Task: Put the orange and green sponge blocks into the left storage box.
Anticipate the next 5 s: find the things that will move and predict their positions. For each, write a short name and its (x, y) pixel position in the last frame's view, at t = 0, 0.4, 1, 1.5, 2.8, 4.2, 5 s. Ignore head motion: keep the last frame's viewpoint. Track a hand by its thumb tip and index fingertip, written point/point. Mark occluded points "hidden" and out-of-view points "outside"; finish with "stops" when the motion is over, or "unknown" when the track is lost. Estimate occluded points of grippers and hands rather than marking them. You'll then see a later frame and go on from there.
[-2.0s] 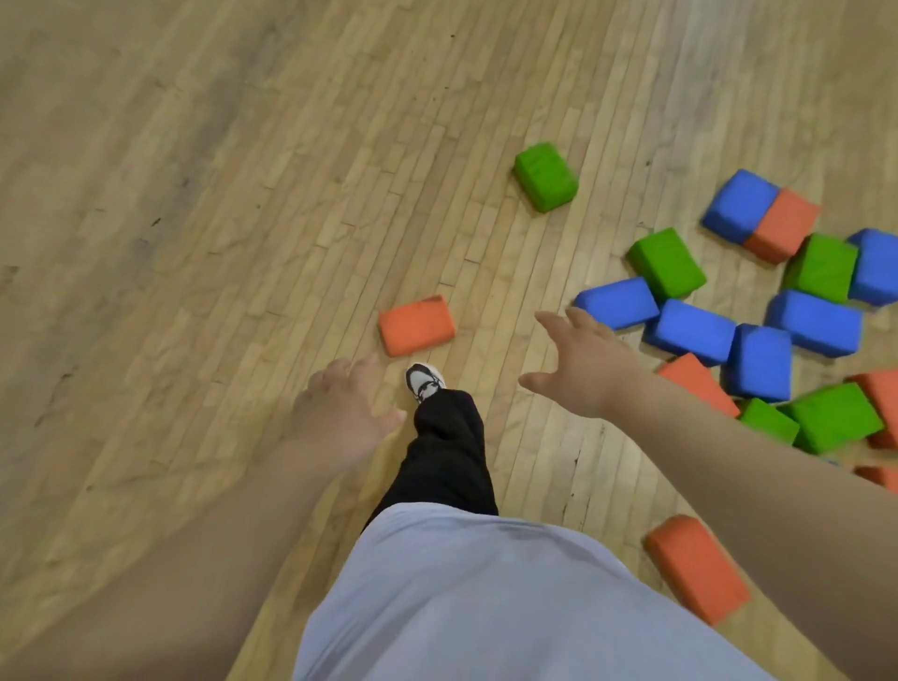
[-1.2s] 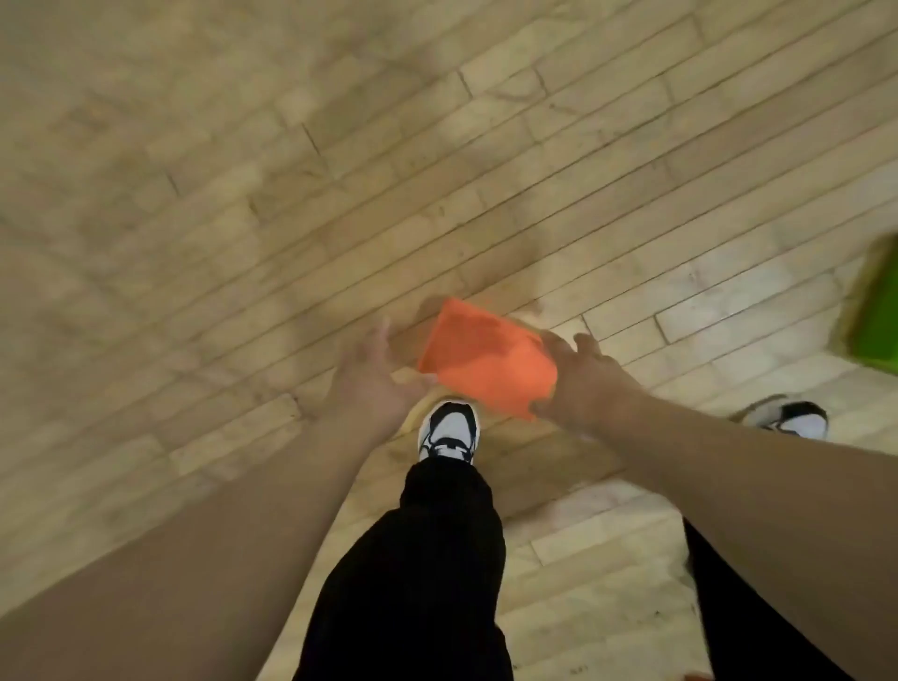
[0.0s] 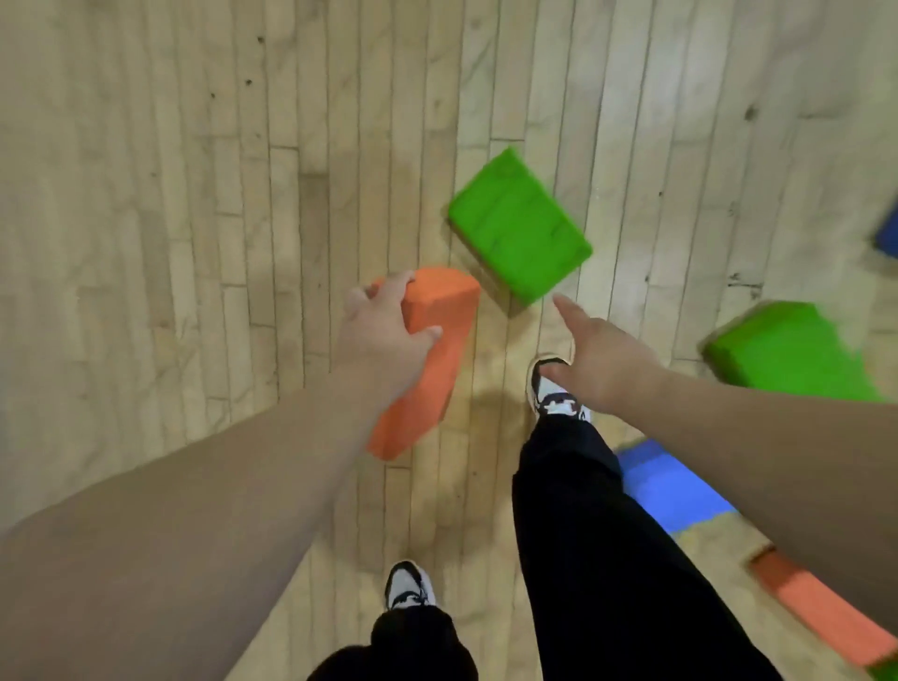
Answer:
orange sponge block: (425, 358) (459, 268) (453, 266) (439, 262) hidden hidden outside
green sponge block: (519, 226) (519, 226) (520, 229) (530, 243) outside outside outside
left hand: (439, 321)/(409, 270) (476, 259)/(476, 206) (480, 248)/(487, 196) (466, 242)/(467, 189) unknown
right hand: (542, 363)/(558, 290) (584, 363)/(609, 299) (533, 256)/(596, 219) (531, 274)/(586, 239) unknown

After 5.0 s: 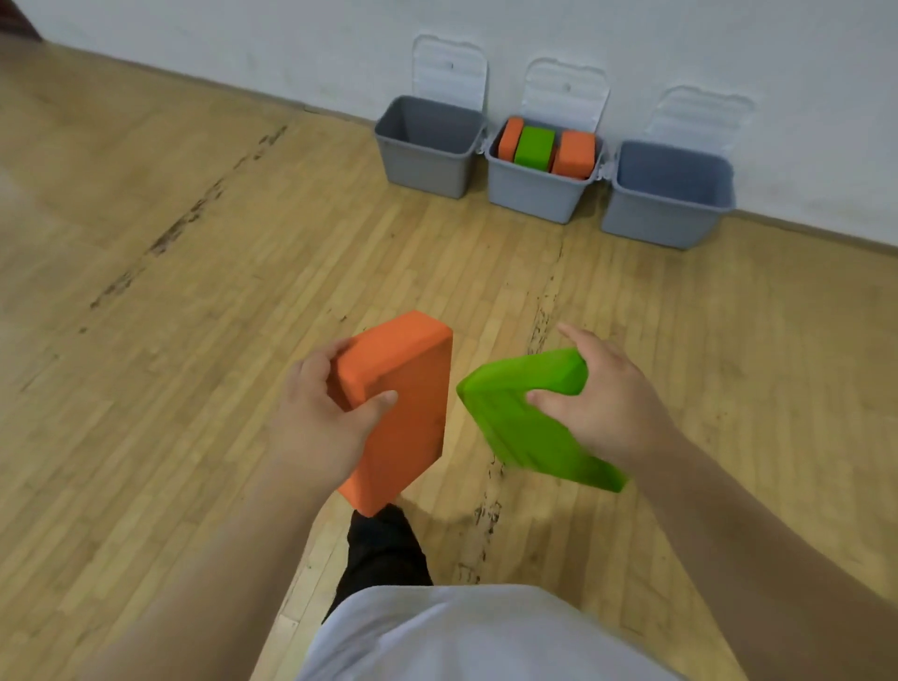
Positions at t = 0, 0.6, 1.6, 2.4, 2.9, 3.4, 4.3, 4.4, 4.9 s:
orange sponge block: (397, 410) (318, 151) (368, 26) (398, 30) (434, 111) (444, 165) stops
green sponge block: (536, 420) (418, 194) (438, 55) (454, 51) (467, 114) (468, 156) stops
left hand: (387, 387)/(345, 332) (314, 140)/(295, 100) (364, 17)/outside (396, 18)/(389, 11) (434, 94)/(429, 93) (446, 158)/(438, 146) (423, 139)/(421, 143) (422, 137)/(420, 139) (400, 60)/(406, 56)
right hand: (528, 391)/(565, 318) (403, 152)/(435, 123) (430, 18)/(449, 12) (452, 23)/(471, 36) (460, 112)/(477, 106) (454, 158)/(467, 152) (438, 134)/(449, 135) (437, 134)/(448, 136) (429, 67)/(449, 71)

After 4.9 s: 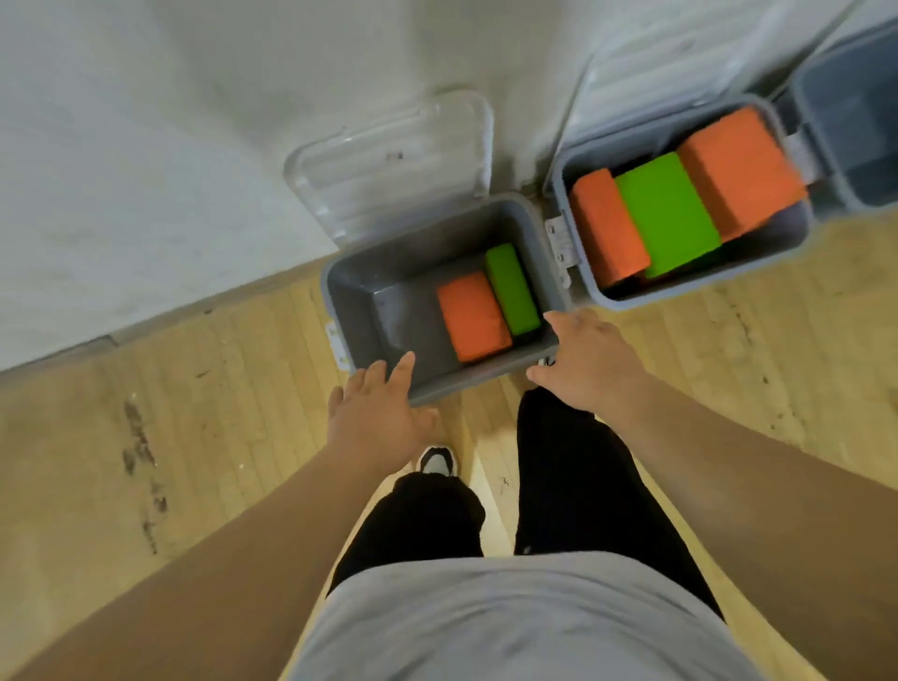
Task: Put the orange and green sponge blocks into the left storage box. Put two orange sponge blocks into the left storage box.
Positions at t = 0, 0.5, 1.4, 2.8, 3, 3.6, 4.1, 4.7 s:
left hand: (433, 402)/(406, 345) (470, 650)/(487, 520) outside outside outside outside outside outside
right hand: (527, 370)/(549, 314) outside outside outside outside outside outside outside

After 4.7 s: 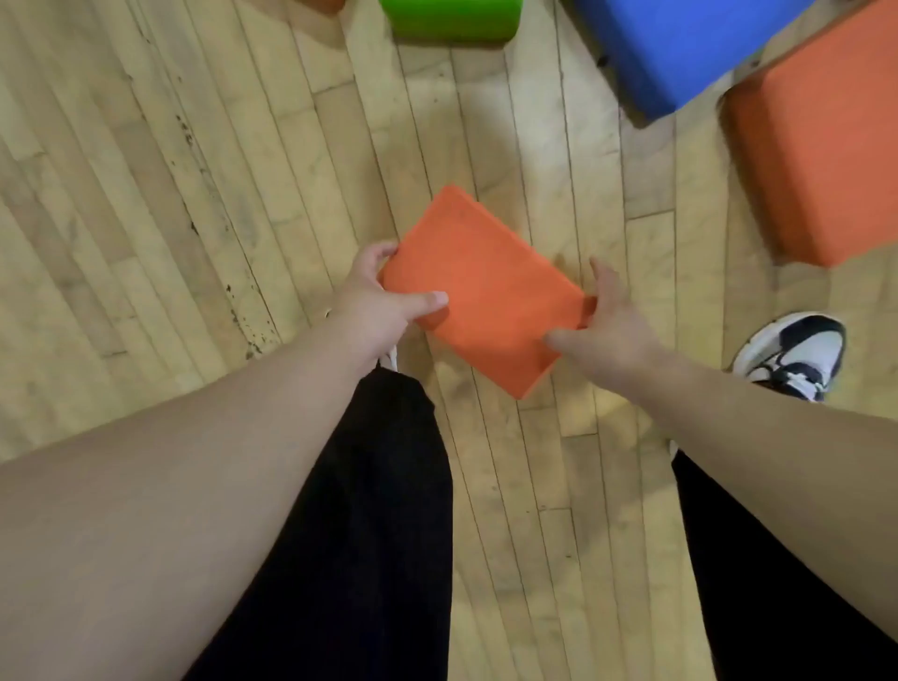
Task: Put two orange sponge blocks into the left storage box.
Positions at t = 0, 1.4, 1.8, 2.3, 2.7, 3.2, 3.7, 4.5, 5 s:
orange sponge block: (485, 291) (795, 307) outside hidden hidden hidden hidden outside outside
orange sponge block: (821, 147) outside outside hidden hidden hidden hidden outside outside
left hand: (454, 298)/(400, 247) outside/(895, 163) unknown
right hand: (550, 335)/(598, 257) outside outside unknown

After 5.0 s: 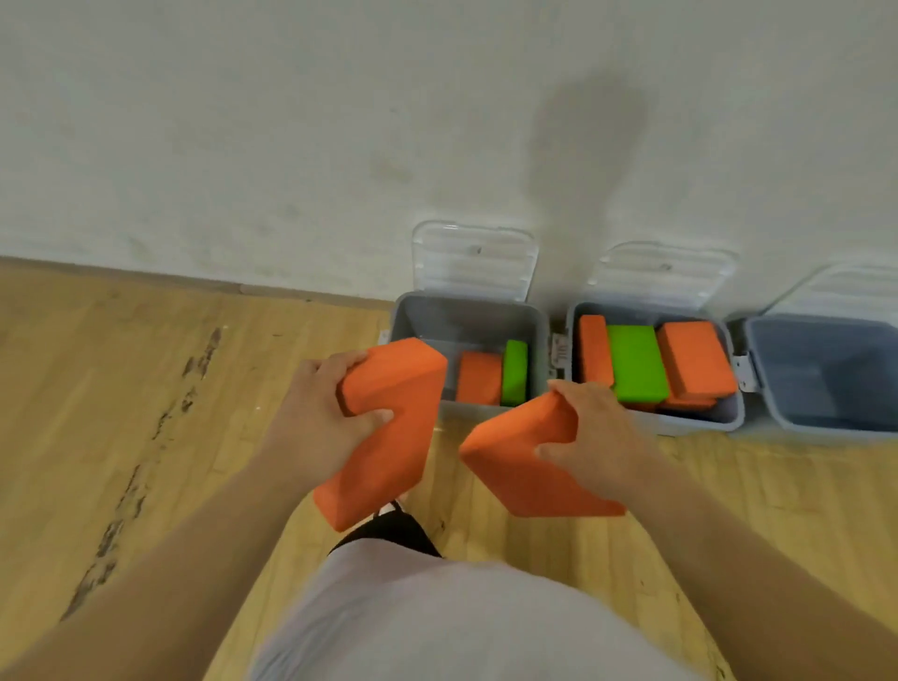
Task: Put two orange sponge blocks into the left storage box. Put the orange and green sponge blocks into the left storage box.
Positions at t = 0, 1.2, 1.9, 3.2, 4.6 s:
orange sponge block: (384, 430) (385, 340) (454, 352) (485, 368) (485, 368)
orange sponge block: (537, 461) (438, 365) (440, 357) stops
left hand: (390, 412)/(362, 348) (381, 318)/(369, 310) (447, 324)/(440, 313) (406, 265)/(407, 240) outside
right hand: (532, 448)/(550, 377) (429, 339)/(429, 325) (470, 350)/(478, 334) (461, 271)/(480, 259) outside

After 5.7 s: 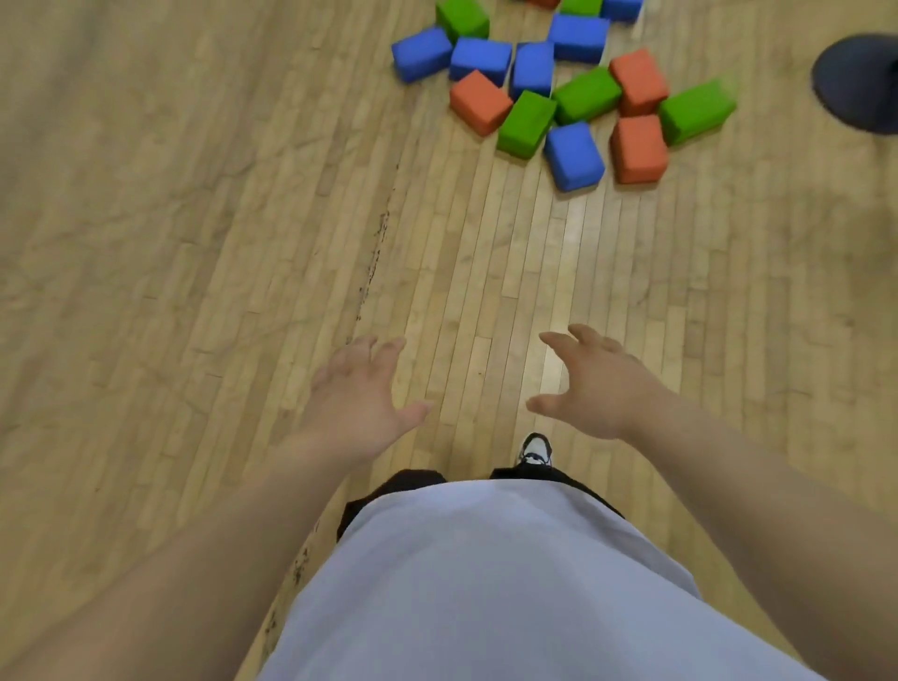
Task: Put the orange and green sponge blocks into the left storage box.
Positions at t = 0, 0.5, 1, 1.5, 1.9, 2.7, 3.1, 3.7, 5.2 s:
orange sponge block: (480, 102) (480, 102) (480, 102) (480, 102) (480, 102) (480, 102) (480, 95) (474, 43) (212, 61)
green sponge block: (526, 124) (526, 124) (526, 124) (526, 124) (526, 124) (526, 124) (522, 120) (514, 83) (137, 81)
left hand: (430, 394)/(394, 332) (399, 187)/(369, 149) (361, 13)/outside outside outside (493, 90)/(505, 73) (490, 97)/(506, 86) (491, 32)/(498, 26) (177, 45)/(203, 83)
right hand: (527, 400)/(545, 330) (492, 178)/(509, 128) (441, 26)/outside outside outside (517, 99)/(523, 79) (519, 109)/(523, 81) (510, 61)/(526, 49) (100, 35)/(99, 95)

